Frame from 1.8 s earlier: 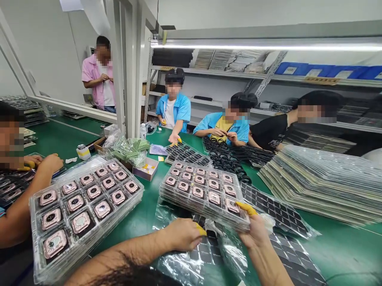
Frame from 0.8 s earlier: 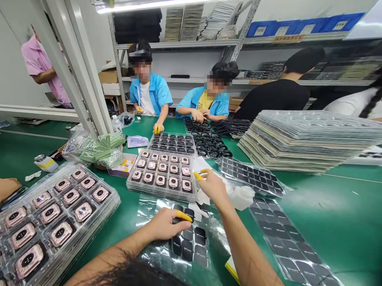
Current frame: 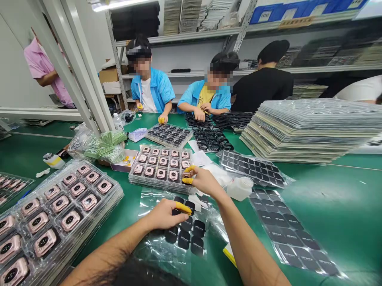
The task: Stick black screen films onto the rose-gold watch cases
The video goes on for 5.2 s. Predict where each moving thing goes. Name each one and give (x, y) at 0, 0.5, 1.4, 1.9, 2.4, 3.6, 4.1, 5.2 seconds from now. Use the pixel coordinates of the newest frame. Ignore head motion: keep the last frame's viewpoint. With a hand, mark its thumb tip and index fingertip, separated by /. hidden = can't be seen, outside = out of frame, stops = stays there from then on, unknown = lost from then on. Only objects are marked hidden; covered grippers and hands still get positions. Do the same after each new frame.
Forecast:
rose-gold watch case: (187, 177) (183, 201) (177, 205) (179, 206) (180, 208) (181, 209) (182, 211) (175, 197)
clear sheet of black screen films: (186, 228) (186, 228) (186, 228) (186, 228) (186, 228) (186, 228) (186, 228) (188, 220)
small white wiping cloth: hidden hidden hidden (196, 203) hidden (201, 206) (207, 204) hidden
left hand: (187, 217)/(193, 216) (189, 221)/(184, 194) (183, 217)/(181, 200) (184, 219)/(182, 200) (186, 223)/(184, 205) (185, 221)/(184, 204) (184, 219)/(185, 203) (186, 207)/(178, 194)
right hand: (184, 180)/(185, 176) (178, 200)/(184, 193) (176, 203)/(177, 205) (206, 211)/(208, 208) unknown

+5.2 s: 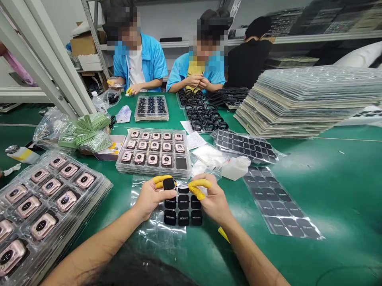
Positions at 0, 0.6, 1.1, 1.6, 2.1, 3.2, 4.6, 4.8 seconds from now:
rose-gold watch case: (169, 184) (178, 199) stops
clear sheet of black screen films: (183, 208) (186, 217) stops
black screen film: (183, 191) (179, 200) stops
left hand: (181, 194)/(172, 180) (180, 210)/(182, 191) (179, 210)/(183, 192) (179, 210)/(183, 193) (185, 213)/(184, 196) (177, 205)/(179, 189) (179, 208)/(180, 192) (183, 209)/(182, 193)
right hand: (191, 184)/(193, 188) (176, 196)/(184, 196) (174, 197)/(183, 196) (175, 196)/(183, 195) (173, 203)/(179, 188) (175, 193)/(183, 193) (170, 198)/(179, 189) (174, 189)/(178, 190)

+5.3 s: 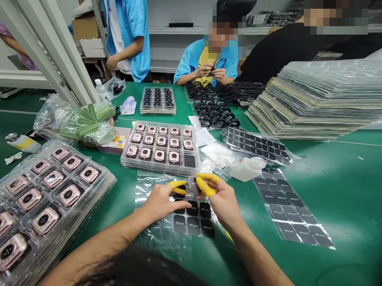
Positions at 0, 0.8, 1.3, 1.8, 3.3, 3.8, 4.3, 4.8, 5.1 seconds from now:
rose-gold watch case: (195, 186) (190, 160) stops
rose-gold watch case: (174, 158) (173, 157) (183, 193) (180, 190) (185, 202) (186, 204) (191, 211) (195, 218) (185, 198)
clear sheet of black screen films: (193, 216) (193, 216) (193, 216) (193, 216) (193, 216) (195, 217) (198, 209) (200, 206) (196, 200)
black screen film: (195, 186) (191, 169) (190, 160) stops
left hand: (188, 206)/(186, 186) (186, 202)/(186, 184) (190, 208)/(185, 183) (186, 202)/(184, 184) (187, 208)/(190, 194) (187, 209)/(195, 201) (195, 227)/(196, 202) (200, 240)/(201, 210) (191, 214)/(190, 192)
right hand: (192, 177)/(193, 176) (171, 164)/(177, 160) (179, 186)/(182, 188) (214, 193)/(220, 192) (196, 191)/(189, 185) (192, 190)/(192, 189) (200, 186)/(196, 188) (203, 182)/(203, 187) (202, 189)/(202, 188)

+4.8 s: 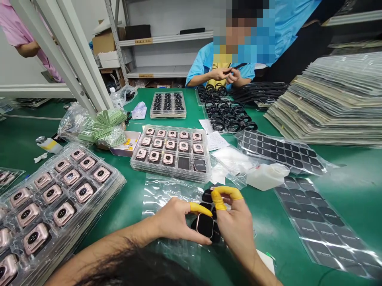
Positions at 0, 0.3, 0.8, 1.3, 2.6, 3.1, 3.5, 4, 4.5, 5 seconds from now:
rose-gold watch case: (205, 226) (194, 204) (195, 208) (195, 207) (199, 217) (191, 186) (186, 164) stops
rose-gold watch case: (168, 160) (168, 160) (168, 160) (168, 160) (168, 160) (168, 160) (168, 160) (166, 158) (199, 205) (196, 204)
clear sheet of black screen films: (210, 213) (206, 206) (200, 205) stops
black screen film: (208, 196) (207, 195) (196, 207) (196, 207) (200, 217) (192, 186) (186, 164) stops
left hand: (210, 250)/(211, 218) (200, 221)/(200, 197) (196, 219)/(200, 199) (197, 219)/(200, 200) (202, 233)/(204, 207) unknown
right hand: (213, 188)/(214, 193) (212, 195)/(212, 194) (192, 199)/(199, 204) (192, 199)/(199, 204) unknown

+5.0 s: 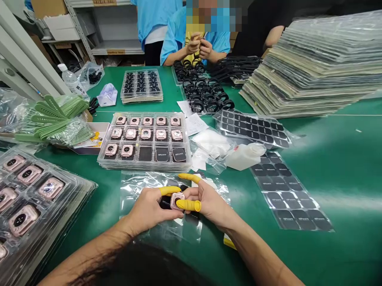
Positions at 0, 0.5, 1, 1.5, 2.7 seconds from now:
small white wiping cloth: (197, 179) (197, 179) (197, 179) (197, 179) (178, 197)
right hand: (176, 205)/(177, 179) (178, 201)/(177, 178) (177, 203)/(178, 182) (201, 175)/(201, 174) (180, 198)/(173, 193)

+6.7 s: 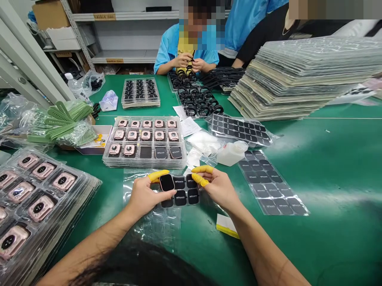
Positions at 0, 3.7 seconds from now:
clear sheet of black screen films: (182, 191) (186, 206)
left hand: (176, 192)/(169, 176) (181, 203)/(180, 184)
right hand: (187, 174)/(189, 174) (139, 148)/(140, 147)

